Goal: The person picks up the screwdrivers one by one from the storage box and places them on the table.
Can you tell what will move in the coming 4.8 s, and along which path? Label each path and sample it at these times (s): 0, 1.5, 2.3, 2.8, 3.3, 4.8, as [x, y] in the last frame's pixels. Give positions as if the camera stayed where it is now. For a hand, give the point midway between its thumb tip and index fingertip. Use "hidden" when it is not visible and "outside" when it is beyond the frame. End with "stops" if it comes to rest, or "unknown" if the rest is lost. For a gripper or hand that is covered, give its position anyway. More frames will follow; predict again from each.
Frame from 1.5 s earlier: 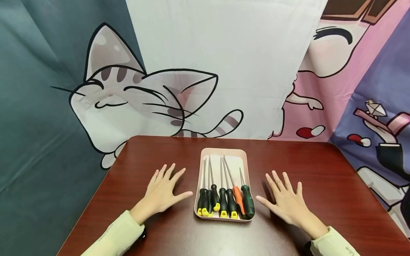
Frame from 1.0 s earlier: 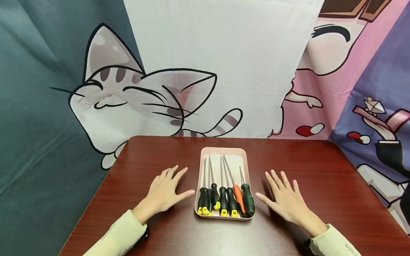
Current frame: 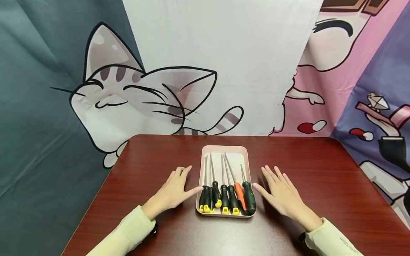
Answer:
green-handled screwdriver: [248, 191] [248, 191] [246, 187] [245, 187] [245, 187] [253, 182]
right hand: [259, 178] [247, 182] [243, 196] [243, 197] [245, 196] [254, 184]

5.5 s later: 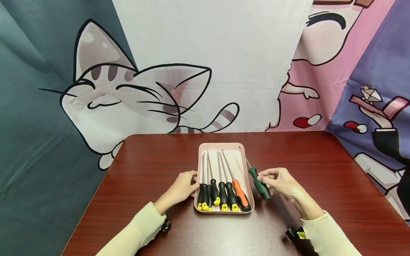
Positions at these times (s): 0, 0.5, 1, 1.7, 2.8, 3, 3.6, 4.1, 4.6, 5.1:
green-handled screwdriver: [256, 177] [260, 176] [263, 177] [265, 177] [268, 178] [267, 179] [267, 178] [268, 179] stops
right hand: [258, 180] [262, 181] [264, 182] [266, 182] [268, 182] [268, 183] stops

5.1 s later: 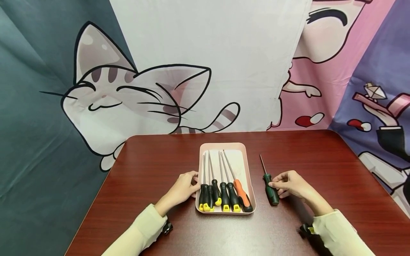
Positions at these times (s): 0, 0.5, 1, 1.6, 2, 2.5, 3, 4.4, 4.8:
green-handled screwdriver: [268, 182] [265, 190] stops
right hand: [271, 186] [275, 181] [271, 176] [255, 175] [247, 176] [242, 179] [240, 179] [237, 190] [236, 190]

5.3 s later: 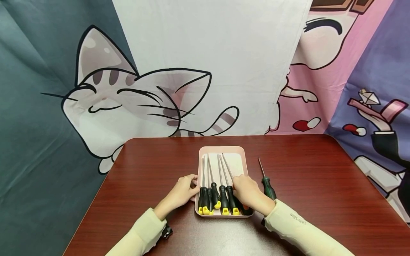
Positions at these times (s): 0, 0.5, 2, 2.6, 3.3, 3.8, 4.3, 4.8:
orange-handled screwdriver: [234, 185] [234, 185] [237, 181] [242, 179] [253, 176] [263, 176] [268, 176] [273, 175]
right hand: [236, 192] [234, 193] [238, 184] [241, 181] [254, 178] [263, 178] [269, 178] [275, 177]

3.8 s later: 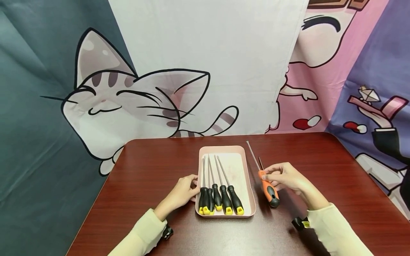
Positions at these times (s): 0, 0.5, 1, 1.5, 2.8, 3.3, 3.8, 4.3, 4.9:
orange-handled screwdriver: [263, 176] [268, 176] [273, 174] [281, 175] [291, 178] [291, 180] [291, 181] stops
right hand: [263, 177] [269, 177] [275, 176] [284, 177] [294, 179] [294, 181] [293, 183] [294, 184] [292, 186]

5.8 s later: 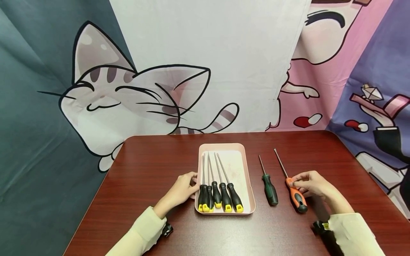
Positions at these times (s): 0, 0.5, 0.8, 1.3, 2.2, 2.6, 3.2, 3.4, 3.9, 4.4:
right hand: [292, 185] [292, 183] [291, 182] [291, 185] [290, 185] [290, 183] [288, 178] [285, 177] [271, 178] [256, 178]

